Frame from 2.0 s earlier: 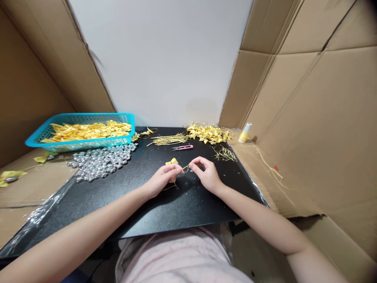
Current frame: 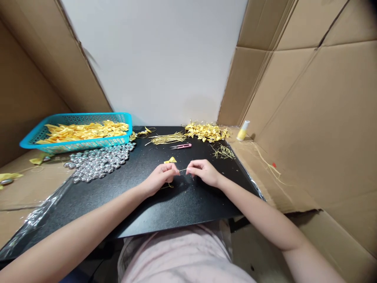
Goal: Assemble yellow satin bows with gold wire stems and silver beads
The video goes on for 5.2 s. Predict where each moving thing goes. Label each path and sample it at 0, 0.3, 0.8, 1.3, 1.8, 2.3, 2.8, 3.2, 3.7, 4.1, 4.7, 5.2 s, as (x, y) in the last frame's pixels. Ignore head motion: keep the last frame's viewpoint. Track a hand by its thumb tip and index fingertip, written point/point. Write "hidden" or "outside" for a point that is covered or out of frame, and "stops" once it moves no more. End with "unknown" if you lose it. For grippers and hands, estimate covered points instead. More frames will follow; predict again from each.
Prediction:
pink thread snips: (181, 146) (181, 146) (181, 146) (181, 146) (181, 146) (181, 146) (179, 148) (187, 150) (174, 176) (175, 178) (177, 177) (178, 176)
thin gold cord: (182, 171) (183, 170) (186, 173) (186, 171) (184, 169) (157, 187) (159, 187) (159, 188) (182, 163) stops
left hand: (180, 172)/(174, 177) (179, 173)/(175, 179) (188, 175)/(185, 179) (184, 174)/(182, 178) (181, 170)/(179, 173) (167, 156)/(167, 158) (175, 162)/(175, 166) (173, 160)/(176, 163) (177, 162)/(181, 162) stops
right hand: (186, 170)/(187, 176) (192, 166)/(195, 172) (188, 172)/(191, 178) (201, 158)/(203, 161) (219, 159)/(221, 159) (193, 155)/(194, 147) (180, 149)/(182, 150) (193, 147)/(194, 153) (180, 171)/(177, 183) stops

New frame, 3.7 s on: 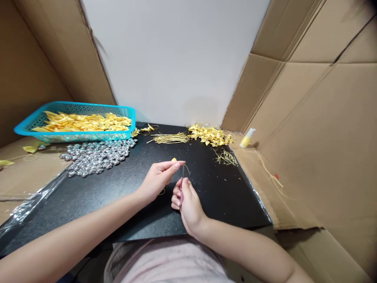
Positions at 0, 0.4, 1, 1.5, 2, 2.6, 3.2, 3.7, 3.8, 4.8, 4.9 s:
pink thread snips: (182, 182) (182, 184) (184, 183) (185, 182) (185, 182) (185, 182) (186, 183) (187, 182) (186, 182) (204, 169) (194, 175)
thin gold cord: (185, 166) (182, 168) (184, 167) (185, 167) (184, 167) (185, 166) (182, 168) (184, 167) (183, 167) (160, 189) (158, 188)
left hand: (181, 165)/(184, 164) (181, 165)/(184, 164) (181, 165)/(184, 164) (181, 164)/(184, 164) (181, 165)/(184, 164) (180, 165)/(183, 163) (180, 164)/(184, 163) (181, 166)/(184, 163) (181, 166)/(184, 164) (175, 156)/(178, 158) (170, 151)/(172, 154)
right hand: (185, 175)/(179, 187) (185, 176)/(179, 189) (186, 173)/(180, 187) (185, 173)/(180, 187) (185, 173)/(180, 187) (184, 173)/(182, 188) (186, 176)/(181, 188) (186, 172)/(183, 185) (185, 172)/(183, 186) (189, 173)/(199, 177) (182, 176)/(190, 178)

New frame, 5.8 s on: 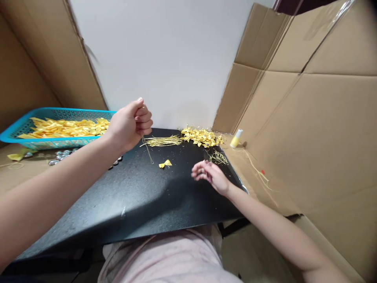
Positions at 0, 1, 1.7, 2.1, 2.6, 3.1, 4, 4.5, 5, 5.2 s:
pink thread snips: (208, 173) (189, 153) stops
thin gold cord: (148, 151) (158, 149) (158, 157) (168, 185) (182, 155) (181, 158) (183, 161) (175, 169) (179, 171) (178, 172)
left hand: (143, 101)/(135, 116) (167, 97)/(162, 108) (153, 126)/(152, 130) (184, 157)/(181, 166) (169, 159)/(159, 165) (160, 172)/(157, 179) (162, 175)/(159, 182) (150, 172)/(142, 181) (156, 175)/(161, 163) (157, 174)/(160, 160)
right hand: (203, 160)/(198, 168) (173, 154)/(172, 145) (185, 165)/(185, 171) (188, 158)/(187, 164) (201, 153)/(202, 156) (208, 142)/(212, 143) (214, 134)/(215, 137) (195, 147)/(197, 150) (195, 150)/(196, 150) (195, 151)/(195, 147)

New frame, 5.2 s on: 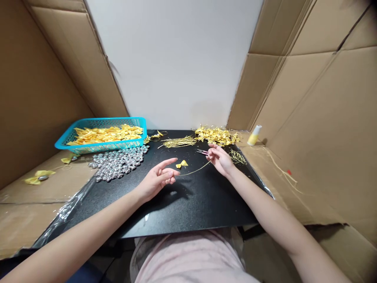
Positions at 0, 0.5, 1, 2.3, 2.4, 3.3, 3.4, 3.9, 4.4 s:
pink thread snips: (203, 153) (203, 153) (203, 153) (187, 171) (187, 171) (189, 169) (192, 167) (189, 172) (190, 172)
thin gold cord: (194, 171) (194, 167) (195, 167) (183, 178) (183, 179) (187, 178) stops
left hand: (174, 174)/(176, 160) (175, 172)/(172, 161) (176, 171)/(172, 162) (179, 174)/(176, 167) stops
right hand: (210, 150)/(210, 146) (211, 149)/(212, 147) (210, 147)/(211, 149) (188, 175)/(188, 173) (189, 174)/(189, 173) (190, 172)/(191, 173) (193, 170)/(191, 170) (190, 176)/(190, 174) (191, 175)/(191, 173)

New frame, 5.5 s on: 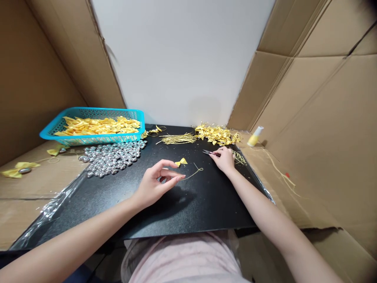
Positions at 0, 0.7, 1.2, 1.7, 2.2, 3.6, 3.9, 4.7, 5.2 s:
thin gold cord: (193, 174) (194, 187) (191, 200) (189, 194) (187, 193) (192, 183) (193, 185) (194, 182) (186, 146)
left hand: (182, 178)/(175, 170) (189, 230)/(192, 232) (187, 169)/(187, 166) (195, 160)/(193, 163) (193, 158)/(191, 160) (190, 158)/(190, 155) (197, 163)/(198, 159) (186, 158)/(184, 161) (163, 130)/(162, 137)
right hand: (211, 154)/(212, 155) (197, 165)/(198, 169) (197, 163)/(197, 166) (202, 155)/(201, 159) (199, 156)/(200, 159) (200, 152)/(200, 156) (198, 153)/(198, 157) (203, 151)/(202, 149) (198, 159)/(201, 166)

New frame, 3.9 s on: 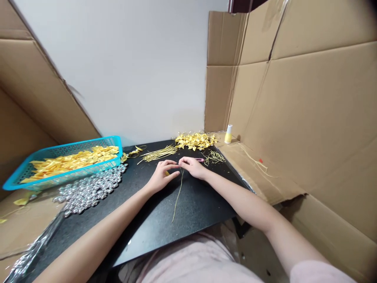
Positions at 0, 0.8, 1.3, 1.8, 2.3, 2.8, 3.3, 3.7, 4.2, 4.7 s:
yellow satin bow: (164, 176) (164, 176) (164, 176) (164, 176) (164, 176) (164, 176) (168, 176) (168, 173) (161, 168) (168, 169)
thin gold cord: (178, 194) (179, 191) (164, 160) (163, 162) (172, 172) (190, 173) (193, 178) (186, 173) (179, 168) (178, 168)
left hand: (179, 172)/(180, 169) (166, 171)/(166, 174) (138, 151)/(139, 157) (127, 152)/(129, 158) (171, 170)/(169, 175) (164, 172)/(162, 170) (169, 177)/(168, 179) (169, 173)/(170, 174) (165, 168)/(160, 169) (171, 169)/(166, 169)
right hand: (177, 163)/(179, 166) (181, 160)/(181, 158) (177, 169)/(182, 174) (194, 168)/(196, 174) (172, 175)/(170, 176) (200, 142)/(200, 143) (183, 158)/(187, 162) (180, 166)/(186, 170) (181, 168)/(186, 172) (180, 168)/(186, 173)

